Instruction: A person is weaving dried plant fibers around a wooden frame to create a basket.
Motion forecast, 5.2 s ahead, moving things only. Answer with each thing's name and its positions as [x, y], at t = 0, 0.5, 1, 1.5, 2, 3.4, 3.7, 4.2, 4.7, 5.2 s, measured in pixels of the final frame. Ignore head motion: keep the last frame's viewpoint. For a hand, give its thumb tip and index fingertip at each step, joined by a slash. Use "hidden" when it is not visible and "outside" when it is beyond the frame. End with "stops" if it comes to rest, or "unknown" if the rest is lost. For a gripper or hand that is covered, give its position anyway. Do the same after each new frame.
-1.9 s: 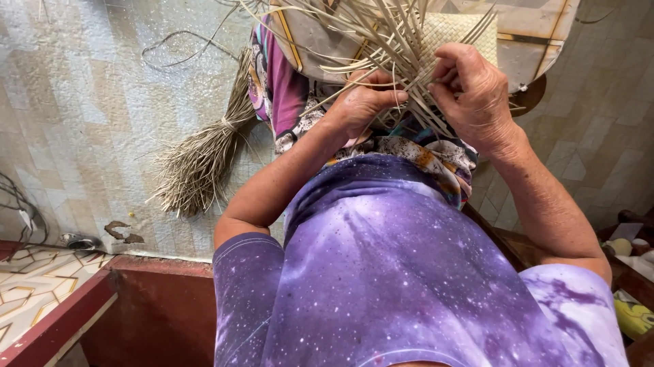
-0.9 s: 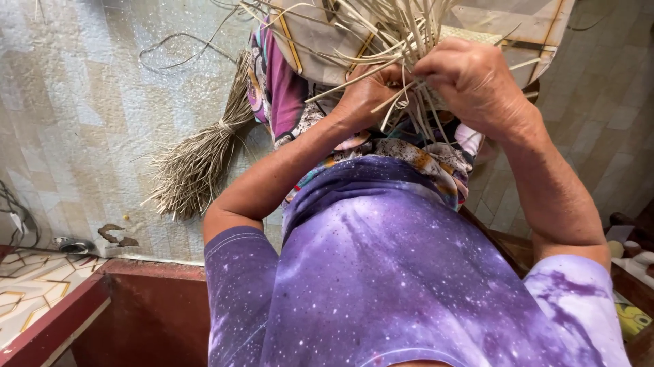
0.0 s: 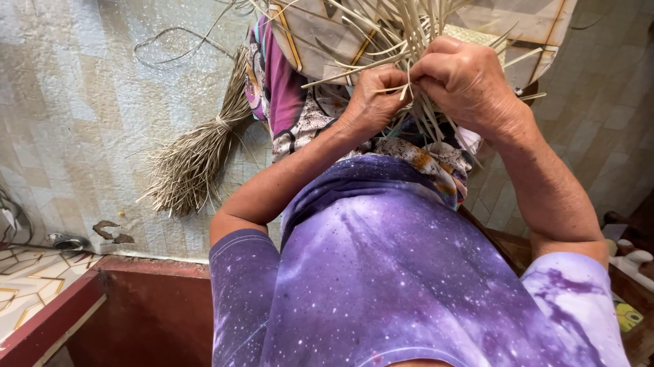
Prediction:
partly woven straw basket with loose strands: [439, 59] [441, 63] [449, 69] [451, 68] [453, 65] [449, 71] [450, 73] [447, 71] [437, 76] [437, 75]
left hand: [422, 89]/[418, 92] [423, 92]/[411, 102] [410, 106]/[418, 101] [421, 101]/[423, 98] [421, 99]/[419, 92] [421, 107]/[421, 100] [419, 107]/[423, 99] [424, 103]/[414, 106] [416, 105]/[423, 102] [415, 97]/[422, 96]
right hand: [417, 75]/[412, 78] [412, 89]/[417, 92] [419, 113]/[422, 115] [425, 111]/[421, 108] [433, 81]/[436, 75] [422, 97]/[430, 98] [429, 107]/[426, 108] [427, 102]/[427, 104] [440, 68]/[441, 70] [432, 83]/[421, 73]

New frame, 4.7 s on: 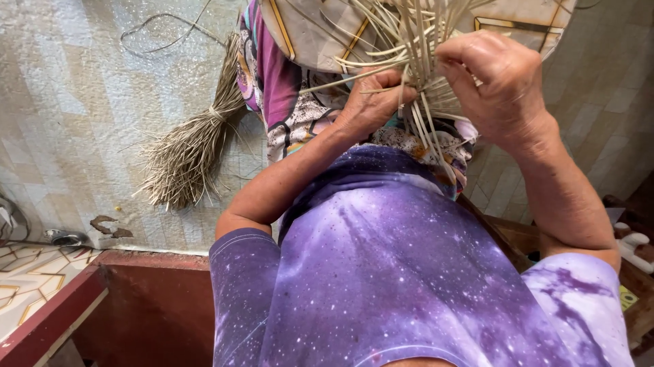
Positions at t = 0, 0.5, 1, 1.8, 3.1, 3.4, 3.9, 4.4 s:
partly woven straw basket with loose strands: [437, 63] [437, 61] [435, 56] [450, 59] [442, 62] [447, 68] [456, 71] [454, 70]
left hand: [415, 94]/[422, 90] [414, 85]/[421, 84] [421, 77]/[412, 90] [423, 87]/[418, 89] [422, 95]/[420, 93] [422, 86]/[423, 91] [429, 92]/[427, 88] [429, 95]/[427, 88]
right hand: [441, 54]/[441, 57] [431, 70]/[420, 59] [411, 76]/[417, 73] [432, 91]/[431, 95] [430, 74]/[431, 79] [428, 104]/[433, 106] [433, 111]/[427, 115] [428, 98]/[424, 88]

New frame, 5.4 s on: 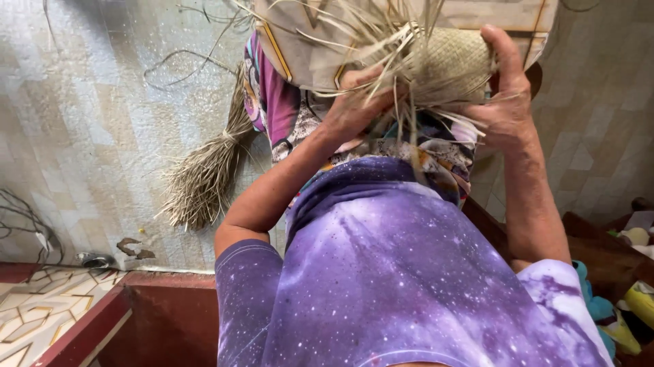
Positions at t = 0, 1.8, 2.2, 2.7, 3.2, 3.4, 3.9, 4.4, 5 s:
partly woven straw basket with loose strands: [437, 63] [431, 74] [436, 72] [404, 50] [245, 69] [217, 80] [298, 43] [398, 42] [416, 55]
left hand: [404, 89]/[408, 83] [406, 99]/[402, 98] [405, 97]/[404, 94] [361, 95]/[368, 88] [243, 121]/[239, 120] [217, 130]/[211, 128] [286, 96]/[292, 84] [373, 71]/[375, 66] [388, 85]/[392, 89]

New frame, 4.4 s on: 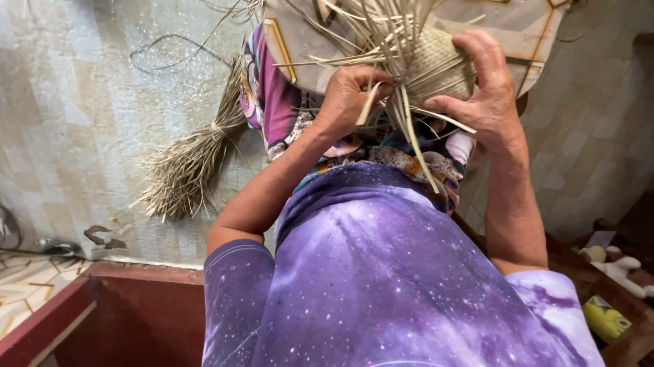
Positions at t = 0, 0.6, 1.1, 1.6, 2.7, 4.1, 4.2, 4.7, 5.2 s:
partly woven straw basket with loose strands: [425, 65] [441, 81] [444, 78] [443, 84] [450, 87] [453, 91] [451, 94] [450, 87] [451, 87]
left hand: [394, 89]/[397, 85] [409, 106]/[412, 110] [408, 114]/[417, 115] [408, 120]/[427, 117] [416, 118]/[424, 117] [424, 116]/[424, 115] [422, 115]/[418, 116] [418, 114]/[416, 112] [418, 112]/[417, 114]
right hand: [424, 103]/[454, 38] [505, 92]/[551, 39] [421, 99]/[417, 89] [421, 88]/[416, 91] [423, 101]/[426, 106] [470, 83]/[465, 90] [517, 62]/[518, 63] [431, 125]/[430, 96] [422, 114]/[427, 105]

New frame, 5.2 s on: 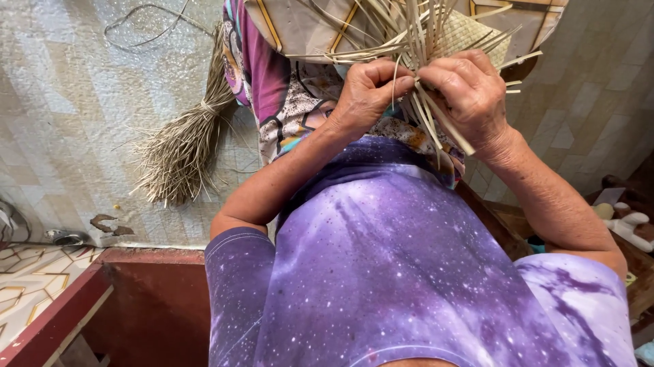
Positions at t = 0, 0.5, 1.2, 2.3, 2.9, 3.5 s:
partly woven straw basket with loose strands: [450, 49] [447, 51] [437, 50] [442, 55] [447, 61] [441, 62]
left hand: [414, 81]/[413, 83] [411, 80]/[410, 86] [418, 80]/[397, 92] [417, 83]/[420, 88] [419, 85]/[415, 92] [426, 94]/[419, 102]
right hand: [417, 84]/[422, 73] [417, 88]/[419, 88] [432, 55]/[427, 53] [421, 58]/[423, 63] [432, 90]/[428, 87] [428, 59]/[434, 56]

